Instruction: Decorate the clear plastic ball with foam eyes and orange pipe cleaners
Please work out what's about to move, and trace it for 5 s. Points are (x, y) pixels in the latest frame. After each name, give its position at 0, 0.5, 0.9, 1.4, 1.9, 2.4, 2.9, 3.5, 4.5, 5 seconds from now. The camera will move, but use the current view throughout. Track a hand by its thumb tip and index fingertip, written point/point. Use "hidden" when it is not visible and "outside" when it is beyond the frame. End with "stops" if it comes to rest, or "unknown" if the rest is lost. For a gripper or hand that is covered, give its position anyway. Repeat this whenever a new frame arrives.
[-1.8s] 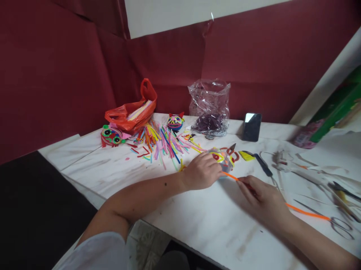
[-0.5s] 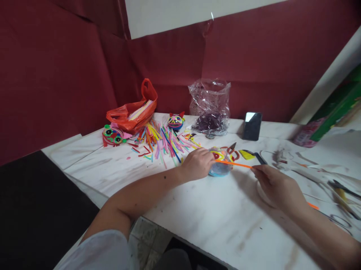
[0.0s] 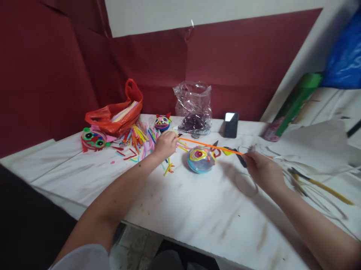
clear plastic ball with foam eyes: (201, 160) (201, 160) (201, 160) (201, 160) (204, 159) (207, 161) (209, 161) (206, 159) stops
long orange pipe cleaner: (226, 149) (216, 145) (187, 116) (243, 175) (257, 178) (253, 176) (258, 179) (255, 180) (227, 167) (223, 167)
left hand: (176, 139)/(175, 143) (178, 140)/(177, 142) (165, 128)/(166, 130) (209, 172)/(208, 170) (206, 168)/(201, 147) (209, 172)/(205, 148) (206, 166)/(206, 148) (202, 162)/(202, 148) (195, 159)/(197, 146) (194, 160)/(195, 145)
right hand: (244, 155)/(244, 158) (251, 154)/(251, 156) (264, 149)/(263, 151) (222, 171)/(218, 168) (218, 167)/(219, 173) (219, 169)/(218, 173) (221, 167)/(220, 173) (217, 165)/(216, 167) (216, 162)/(218, 164) (219, 166)/(221, 168)

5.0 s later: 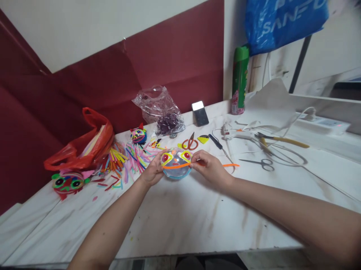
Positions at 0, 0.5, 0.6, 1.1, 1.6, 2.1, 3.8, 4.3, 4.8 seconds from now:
clear plastic ball with foam eyes: (176, 164) (176, 163) (177, 163) (179, 164) (181, 164) (178, 166) (173, 160) (166, 157) (166, 157)
long orange pipe cleaner: (193, 164) (192, 164) (192, 164) (194, 164) (199, 161) (197, 156) (213, 152) (213, 152) hidden
white hot glue gun: (239, 134) (239, 134) (239, 134) (239, 134) (239, 134) (239, 134) (255, 102) (202, 142) (194, 168)
left hand: (165, 168)/(167, 150) (165, 168)/(169, 152) (165, 168)/(169, 152) (169, 167)/(171, 154) (177, 167)/(173, 153) (181, 169)/(174, 154) (174, 161)/(166, 150) (170, 159)/(160, 149) (172, 160)/(160, 150)
right hand: (190, 164)/(192, 165) (189, 165)/(193, 165) (189, 165)/(193, 165) (191, 164)/(196, 165) (195, 165)/(198, 165) (195, 164)/(198, 165) (248, 108)/(246, 107) (199, 147)/(200, 148) (197, 177)/(195, 177)

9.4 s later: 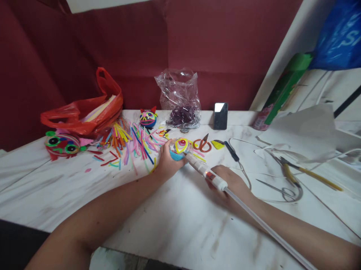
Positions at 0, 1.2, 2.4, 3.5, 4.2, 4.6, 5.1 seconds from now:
clear plastic ball with foam eyes: (179, 149) (179, 149) (181, 150) (170, 146) (177, 160) stops
long orange pipe cleaner: hidden hidden (227, 185) (214, 179) (199, 164) (194, 159) (205, 161)
white hot glue gun: (206, 171) (204, 174) (227, 151) (246, 159) stops
left hand: (187, 159)/(172, 140) (186, 159)/(172, 140) (185, 158)/(173, 141) (168, 150)/(162, 137) (179, 172)/(174, 146) (180, 172)/(174, 146) (181, 170)/(173, 145)
right hand: (211, 181)/(209, 183) (208, 181)/(209, 186) (225, 159)/(227, 160) (194, 164)/(197, 166) (199, 162)/(204, 169) (195, 159)/(193, 162) (213, 162)/(209, 162)

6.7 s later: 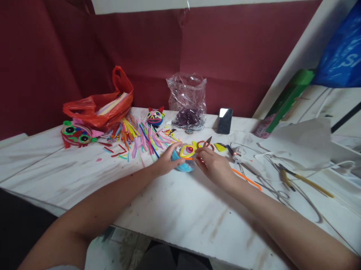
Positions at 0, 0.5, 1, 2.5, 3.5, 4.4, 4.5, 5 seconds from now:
long orange pipe cleaner: (232, 170) (236, 173) (196, 158) stops

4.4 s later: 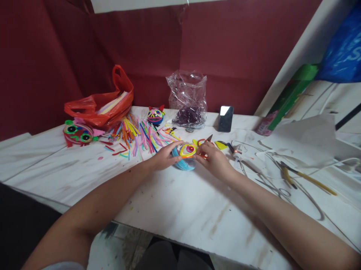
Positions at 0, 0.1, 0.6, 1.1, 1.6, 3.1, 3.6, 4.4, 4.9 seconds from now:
long orange pipe cleaner: (194, 156) (194, 156) (194, 156) (234, 166) (192, 158) (195, 157) stops

